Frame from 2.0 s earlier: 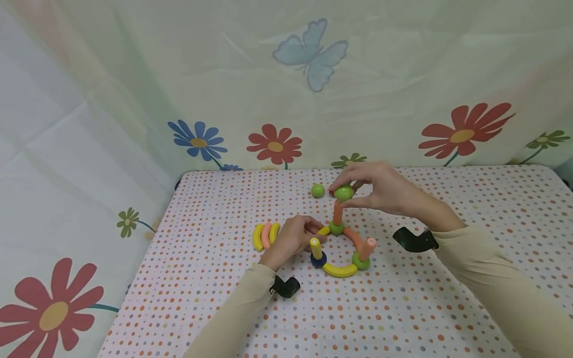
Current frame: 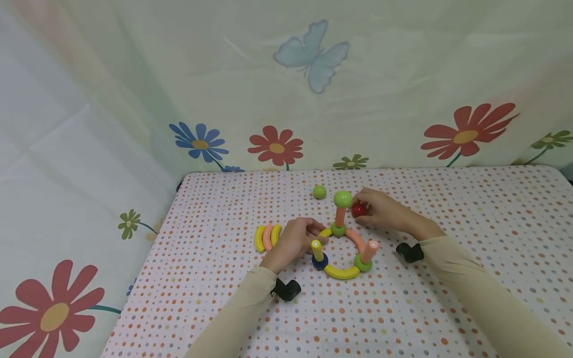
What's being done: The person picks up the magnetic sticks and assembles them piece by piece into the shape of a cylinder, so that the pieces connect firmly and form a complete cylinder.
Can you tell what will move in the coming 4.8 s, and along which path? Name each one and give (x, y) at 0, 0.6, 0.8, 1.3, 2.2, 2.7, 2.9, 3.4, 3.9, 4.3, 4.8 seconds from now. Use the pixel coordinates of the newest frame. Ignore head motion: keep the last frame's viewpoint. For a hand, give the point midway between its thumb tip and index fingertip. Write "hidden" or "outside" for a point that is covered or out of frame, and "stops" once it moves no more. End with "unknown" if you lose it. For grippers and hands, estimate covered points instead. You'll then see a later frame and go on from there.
red magnetic ball: (359, 209) (376, 213) (381, 213) (381, 232) (378, 241) stops
green magnetic ball: (320, 192) (320, 192) (320, 192) (320, 192) (320, 192) (320, 192) (320, 192) (322, 194) (309, 205) (303, 215) (315, 242)
left hand: (339, 236) (339, 236) (339, 236) (340, 236) (339, 236) (339, 236) (337, 218) (338, 195) (328, 206) (326, 221) (336, 248)
right hand: (365, 215) (384, 218) (389, 219) (393, 242) (388, 246) (380, 270) (376, 271) (372, 266) stops

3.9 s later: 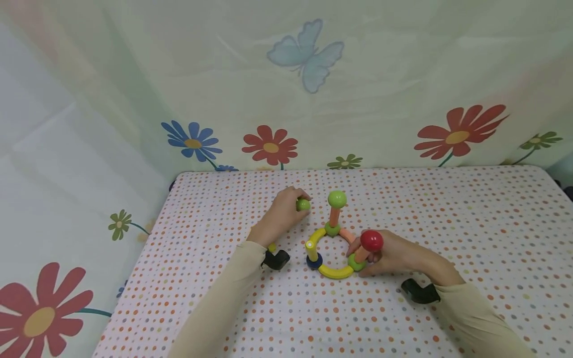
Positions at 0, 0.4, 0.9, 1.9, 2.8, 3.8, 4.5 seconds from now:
green magnetic ball: (304, 205) (298, 215) (310, 242) (313, 236) stops
yellow curved magnetic stick: (269, 233) (269, 233) (269, 233) (269, 233) (269, 233) (287, 238) (314, 206)
left hand: (322, 206) (320, 221) (330, 248) (331, 258) (328, 254) (301, 238) (330, 206)
right hand: (365, 266) (365, 266) (365, 267) (368, 271) (365, 263) (347, 202) (346, 203)

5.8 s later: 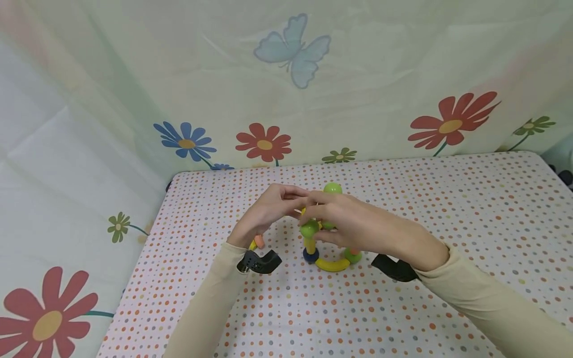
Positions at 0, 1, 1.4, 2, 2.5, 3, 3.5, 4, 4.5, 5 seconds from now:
green magnetic ball: (333, 189) (333, 192) (345, 194) (365, 226) stops
red magnetic ball: hidden (366, 232) (360, 243) (309, 237) stops
green magnetic ball: (309, 229) (311, 228) (308, 219) (326, 194) stops
yellow curved magnetic stick: (306, 208) (310, 201) (319, 197) (352, 202) stops
pink curved magnetic stick: (260, 242) (260, 242) (260, 242) (260, 242) (260, 242) (267, 236) (273, 231) (285, 221) (304, 205) (300, 208)
left hand: (323, 199) (332, 243) (328, 239) (335, 221) (327, 220) (280, 222) (288, 229) (303, 216) (326, 201) (321, 199)
right hand: (320, 234) (337, 223) (346, 228) (363, 250) (371, 195) (338, 198) (335, 199) (337, 200) (337, 200) (325, 218)

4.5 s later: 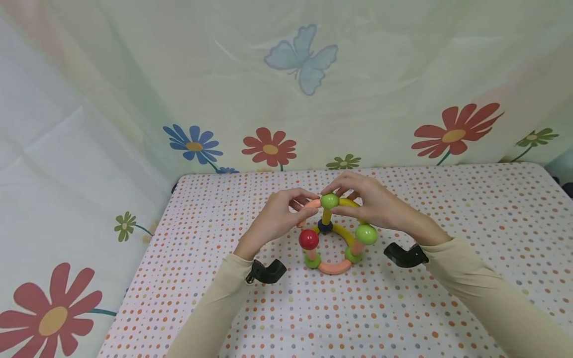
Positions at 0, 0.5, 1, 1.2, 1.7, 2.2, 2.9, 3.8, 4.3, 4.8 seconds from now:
green magnetic ball: (366, 235) (366, 235) (366, 235) (366, 235) (366, 235) (368, 235) (360, 246) (302, 242) stops
red magnetic ball: (308, 240) (308, 240) (308, 238) (308, 238) (308, 237) (308, 237) (303, 227) (325, 200) stops
green magnetic ball: (329, 201) (329, 201) (329, 201) (329, 201) (329, 201) (331, 201) (339, 202) (353, 238) stops
yellow curved magnetic stick: (354, 205) (354, 205) (354, 205) (354, 205) (354, 205) (358, 209) (361, 218) (328, 255) stops
pink curved magnetic stick: (308, 209) (304, 212) (305, 214) (305, 214) (309, 211) (309, 211) (315, 205) (349, 210) (345, 208) (345, 208)
left hand: (330, 206) (325, 204) (325, 206) (325, 206) (311, 223) (334, 258) (327, 252) (337, 227) (328, 229) (277, 215)
right hand: (341, 205) (329, 223) (318, 243) (319, 242) (376, 206) unknown

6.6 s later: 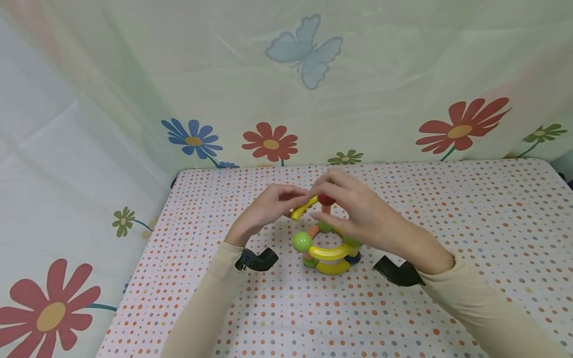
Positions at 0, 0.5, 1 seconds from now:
green magnetic ball: (302, 242) (303, 238) (306, 230)
right hand: (324, 213) (311, 244) (312, 239)

